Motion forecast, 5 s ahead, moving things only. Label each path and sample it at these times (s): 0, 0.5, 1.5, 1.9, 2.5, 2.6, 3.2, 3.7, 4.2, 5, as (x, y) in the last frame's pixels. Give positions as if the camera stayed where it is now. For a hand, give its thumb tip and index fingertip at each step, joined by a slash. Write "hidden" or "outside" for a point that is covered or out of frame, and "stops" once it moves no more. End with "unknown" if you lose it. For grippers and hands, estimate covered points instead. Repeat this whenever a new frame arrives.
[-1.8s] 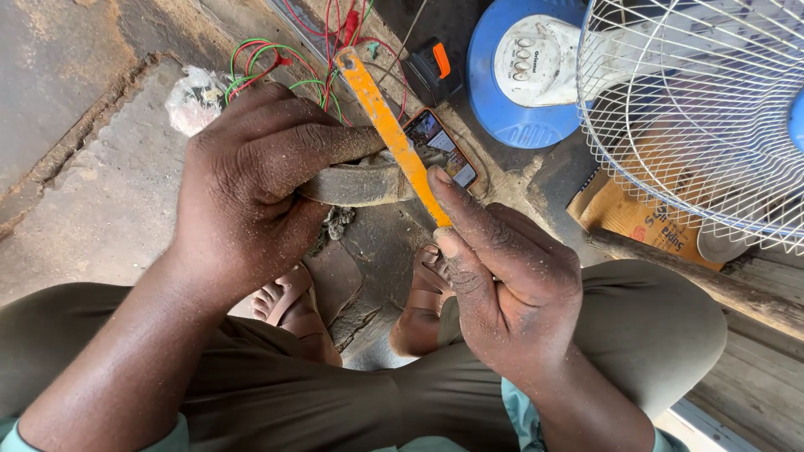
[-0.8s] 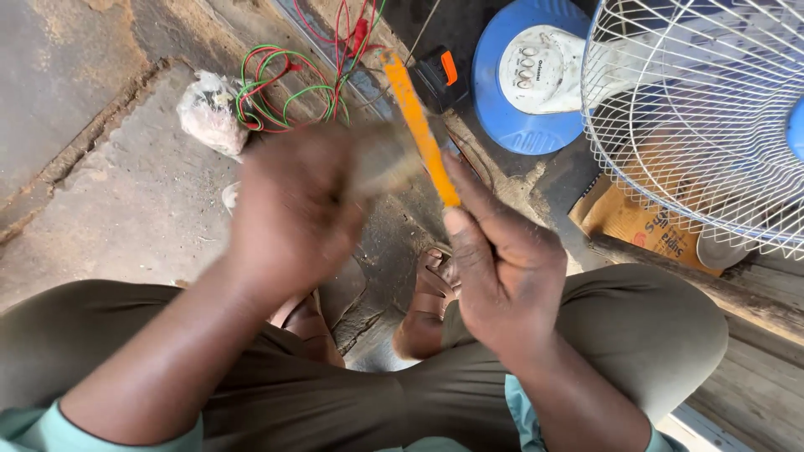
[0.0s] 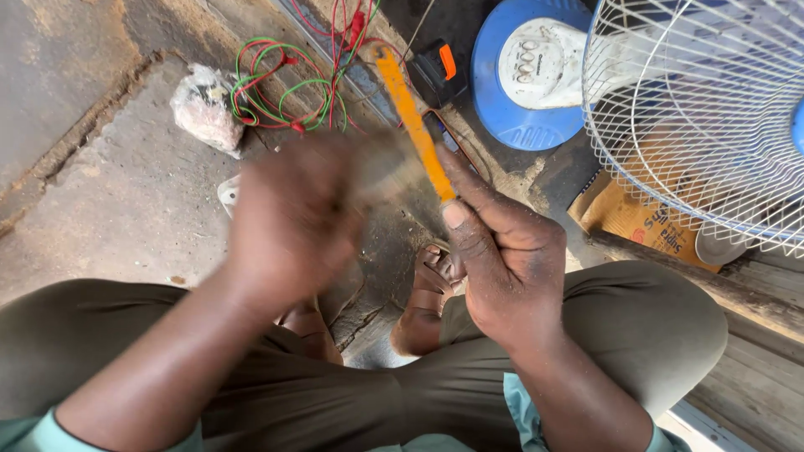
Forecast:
orange hacksaw blade: (413, 123) (415, 128) (407, 125) (411, 121) (418, 112) (417, 113) (412, 114) (407, 122) (394, 134) (394, 144)
curved grey brake shoe: (387, 163) (399, 208) (372, 168) (373, 161) (391, 193) (389, 194) (383, 189) (369, 171) (345, 159) (346, 162)
left hand: (354, 204)/(387, 143) (364, 220)/(388, 153) (345, 199)/(365, 128) (357, 206)/(374, 132) (368, 219)/(389, 148) (368, 219)/(388, 149) (362, 207)/(380, 141) (350, 198)/(350, 164) (354, 191)/(353, 136) (365, 193)/(363, 135)
right hand: (448, 211)/(445, 159) (448, 209)/(444, 155) (439, 220)/(437, 161) (439, 215)/(439, 154) (436, 207)/(440, 146) (436, 206)/(439, 146) (423, 211)/(429, 148) (419, 219)/(426, 155) (415, 229)/(419, 164) (404, 239)/(411, 172)

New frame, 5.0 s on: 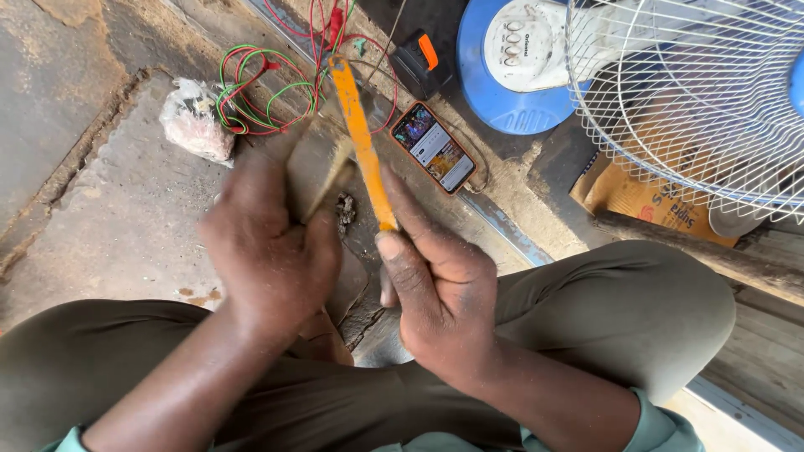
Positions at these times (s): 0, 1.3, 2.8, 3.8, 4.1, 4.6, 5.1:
orange hacksaw blade: (363, 144) (386, 136) (394, 76) (392, 90) (383, 93) (382, 109) (386, 98)
curved grey brake shoe: (317, 167) (369, 223) (377, 126) (362, 128) (354, 130) (341, 130) (360, 158)
left hand: (340, 196)/(329, 139) (386, 245)/(381, 184) (391, 157)/(373, 117) (376, 149)/(363, 84) (368, 159)/(361, 94) (365, 141)/(343, 78) (365, 176)/(368, 110)
right hand: (384, 240)/(384, 171) (429, 236)/(424, 168) (354, 218)/(336, 189) (415, 173)/(415, 106) (412, 181)/(409, 117) (414, 192)/(407, 129) (421, 186)/(415, 124)

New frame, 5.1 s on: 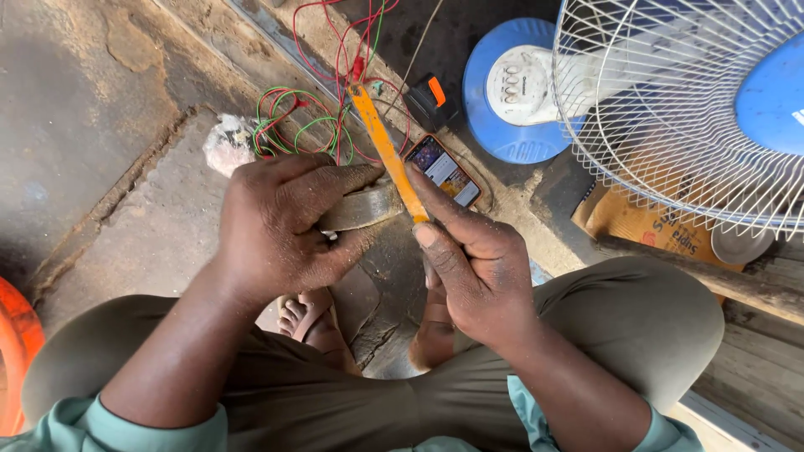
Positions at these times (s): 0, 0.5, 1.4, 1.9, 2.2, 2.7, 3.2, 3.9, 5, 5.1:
orange hacksaw blade: (388, 152) (404, 148) (413, 152) (419, 143) (411, 153) (423, 134) (427, 132) (408, 162) (418, 154) (440, 126)
curved grey brake shoe: (362, 207) (359, 168) (384, 193) (392, 195) (387, 198) (396, 200) (396, 198) (384, 195) (389, 189) (403, 207)
left hand: (366, 224)/(370, 164) (389, 191)/(377, 161) (392, 223)/(392, 165) (399, 217)/(395, 170) (398, 217)/(393, 169) (397, 223)/(398, 171) (392, 224)/(395, 166) (388, 220)/(396, 161) (394, 215)/(395, 157) (391, 228)/(407, 163)
right hand: (420, 234)/(415, 175) (416, 232)/(421, 163) (423, 206)/(441, 134) (433, 202)/(440, 135) (428, 207)/(434, 141) (433, 201)/(439, 138) (427, 202)/(439, 137) (418, 220)/(428, 154) (422, 219)/(429, 154) (441, 200)/(451, 136)

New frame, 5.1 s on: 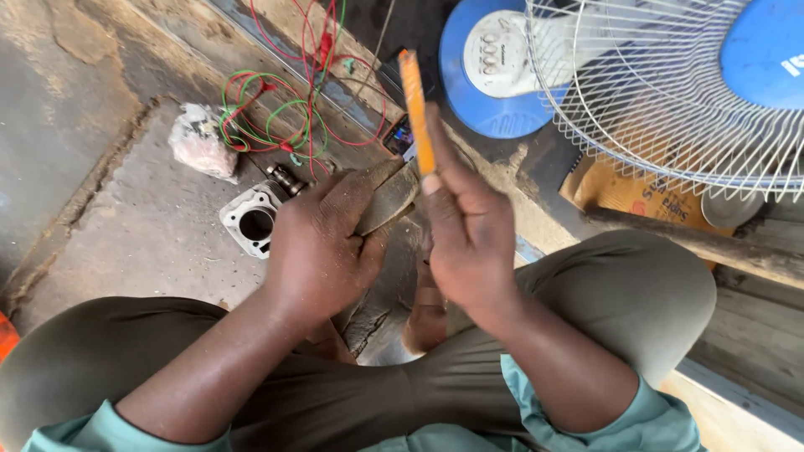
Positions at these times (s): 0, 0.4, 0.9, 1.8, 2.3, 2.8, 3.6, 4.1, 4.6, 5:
orange hacksaw blade: (418, 113) (402, 126) (398, 115) (379, 149) (424, 123) (446, 110) (438, 90) (397, 124) (398, 146) (386, 142)
curved grey brake shoe: (387, 198) (361, 171) (369, 180) (359, 178) (433, 130) (389, 166) (375, 157) (371, 174) stops
left hand: (376, 221)/(387, 153) (366, 203)/(367, 149) (359, 209)/(367, 151) (362, 203)/(365, 151) (429, 174)/(429, 124) (397, 206)/(387, 148) (382, 206)/(374, 149) (374, 207)/(360, 151) (376, 200)/(374, 149) (357, 200)/(351, 165)
right hand: (425, 188)/(429, 123) (422, 179)/(425, 111) (412, 192)/(415, 125) (407, 205)/(399, 146) (438, 170)/(430, 161) (481, 118)/(471, 90) (457, 141)/(449, 102) (415, 175)/(404, 130) (418, 198)/(413, 154) (412, 186)/(412, 130)

